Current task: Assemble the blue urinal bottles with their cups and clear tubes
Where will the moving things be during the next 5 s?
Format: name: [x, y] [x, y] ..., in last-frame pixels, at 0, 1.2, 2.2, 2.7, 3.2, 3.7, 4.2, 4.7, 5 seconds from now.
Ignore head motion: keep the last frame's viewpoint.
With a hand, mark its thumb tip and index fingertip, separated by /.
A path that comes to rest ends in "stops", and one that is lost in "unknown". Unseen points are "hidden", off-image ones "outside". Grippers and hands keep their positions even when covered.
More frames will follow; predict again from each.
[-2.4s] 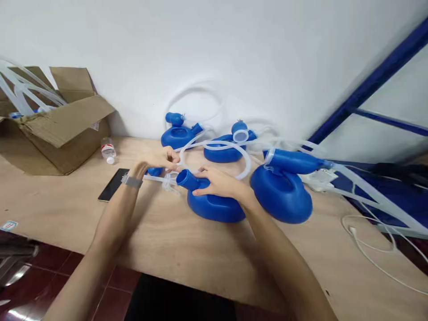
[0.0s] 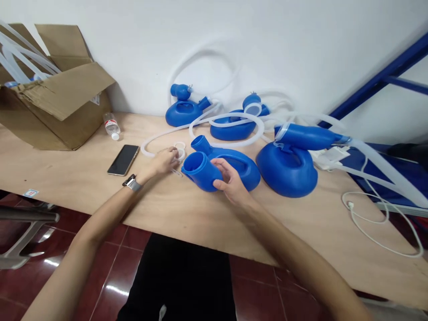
blue urinal bottle: [237, 167] [237, 167] [237, 167] [225, 155] [233, 162] [234, 164] [236, 165] [235, 164] [233, 165]
blue cup with hook handle: [203, 172] [211, 178] [211, 181] [214, 185] stops
white sealing ring: [179, 145] [179, 145] [179, 145] [188, 140] [198, 134] [207, 145] [209, 149] [208, 149] [202, 146]
right hand: [212, 180]/[204, 160] [212, 183]/[213, 170] [222, 169]/[226, 176] [225, 169]/[234, 148] [238, 164]/[250, 146] [237, 168]/[248, 147] [236, 168]/[248, 147] [237, 165]/[249, 148] [238, 164]/[251, 147]

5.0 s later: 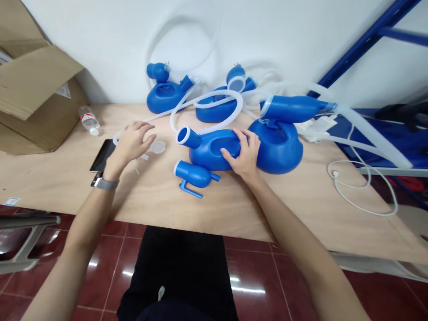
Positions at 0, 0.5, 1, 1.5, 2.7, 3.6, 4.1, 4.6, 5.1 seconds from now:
left hand: [156, 135]/[156, 127] [149, 150]/[150, 147] [144, 147]/[150, 136] [158, 161]/[165, 144] [186, 134]/[190, 120] [194, 133]/[188, 113] [199, 127]/[194, 127] [196, 128]/[194, 128] [199, 131]/[195, 127]
right hand: [221, 149]/[234, 129] [190, 194]/[186, 174] [193, 183]/[193, 166] [194, 181]/[192, 167] [225, 143]/[235, 129] [213, 151]/[230, 136] [199, 133]/[203, 128] [200, 133]/[197, 134] [203, 135]/[197, 135]

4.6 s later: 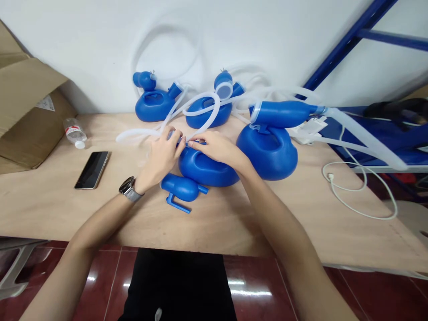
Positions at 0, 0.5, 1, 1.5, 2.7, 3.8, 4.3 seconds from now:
clear cup lid with strap: [152, 158] [152, 158] [152, 158] [152, 158] [157, 182] [169, 186] [157, 182]
left hand: [184, 139]/[183, 138] [188, 142]/[183, 138] [186, 151]/[185, 131] [141, 157]/[135, 152] [156, 160]/[174, 165] [174, 195]/[181, 162] [165, 179]/[165, 176]
right hand: [189, 143]/[187, 144] [192, 145]/[187, 145] [189, 145]/[188, 144] [190, 143]/[196, 124] [180, 195]/[170, 188] [185, 194]/[180, 185] [191, 201]/[181, 184]

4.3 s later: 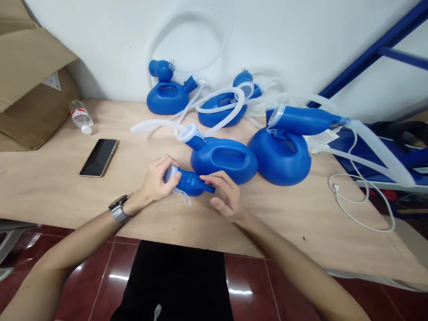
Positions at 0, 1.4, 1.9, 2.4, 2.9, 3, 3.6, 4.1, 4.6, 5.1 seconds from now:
blue cup with hook handle: [189, 183] [201, 197] [200, 196] [201, 196] [188, 175] [186, 171] [192, 180] stops
clear tube with cap: [204, 100] [204, 100] [204, 100] [204, 100] [204, 100] [202, 98] [185, 116] [177, 121] [176, 122] [190, 109]
clear cup lid with strap: [171, 175] hidden hidden [183, 188] [168, 171] [165, 167] hidden hidden hidden hidden
left hand: [181, 173]/[179, 170] [192, 195]/[200, 189] [193, 193]/[202, 187] [194, 201]/[207, 189] [182, 167]/[182, 165] [177, 161]/[179, 161] [187, 173]/[188, 169] stops
right hand: [210, 197]/[199, 180] [194, 200]/[197, 192] [195, 199]/[198, 194] [199, 196]/[202, 198] [216, 141]/[217, 124] [213, 126]/[216, 113] [183, 118]/[186, 109] [176, 118]/[181, 119] [167, 113]/[171, 117] [192, 85]/[188, 79]

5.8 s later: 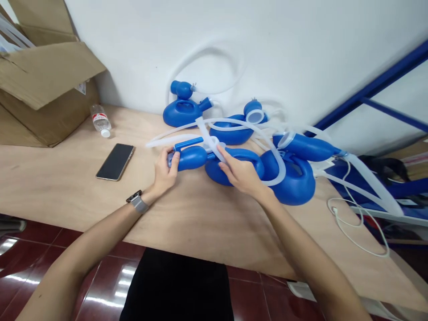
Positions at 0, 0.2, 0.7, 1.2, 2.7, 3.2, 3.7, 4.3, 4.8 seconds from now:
blue cup with hook handle: [190, 158] [178, 146] [166, 142] [173, 149] [169, 152] [163, 150] [164, 150] [177, 158] [180, 159]
clear tube with cap: [224, 120] [228, 121] [232, 121] [231, 121] [235, 120] stops
clear cup lid with strap: [171, 160] [158, 151] [142, 144] [150, 149] hidden hidden hidden [157, 152] [159, 155]
left hand: [178, 153]/[176, 150] [164, 144]/[162, 140] [147, 132]/[148, 132] [160, 139]/[159, 136] [160, 140]/[160, 141] [155, 138]/[155, 139] [155, 138]/[156, 139] [168, 144]/[167, 148] [174, 147]/[169, 152]
right hand: [221, 163]/[215, 146] [207, 151]/[199, 138] [238, 161]/[223, 150] [230, 164]/[223, 148] [231, 163]/[227, 163] [225, 159]/[233, 153] [224, 160]/[233, 159] [206, 170]/[203, 166] [207, 170]/[198, 166]

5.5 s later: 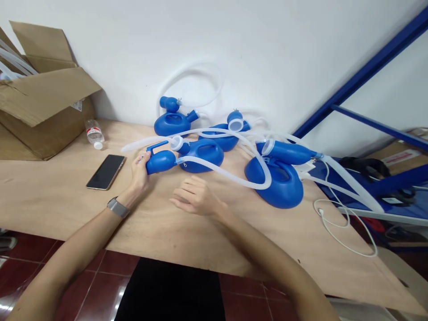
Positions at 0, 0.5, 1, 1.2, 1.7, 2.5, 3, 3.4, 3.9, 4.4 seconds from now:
blue cup with hook handle: [160, 161] [167, 168] [167, 169] [171, 170] [178, 172] stops
clear cup lid with strap: [147, 165] [149, 164] [148, 166] [153, 170] [161, 175] [161, 172] [164, 177] stops
left hand: [151, 151]/[151, 158] [158, 157]/[156, 164] [159, 157]/[156, 163] [163, 164]/[159, 163] [170, 180]/[173, 173] [168, 176]/[169, 169] [170, 181]/[176, 180] stops
right hand: [173, 194]/[174, 194] [191, 173]/[184, 176] [190, 174]/[185, 181] [190, 172]/[186, 181] [192, 170]/[187, 177] [192, 172]/[189, 180] [195, 169]/[190, 175] [196, 170]/[194, 171] stops

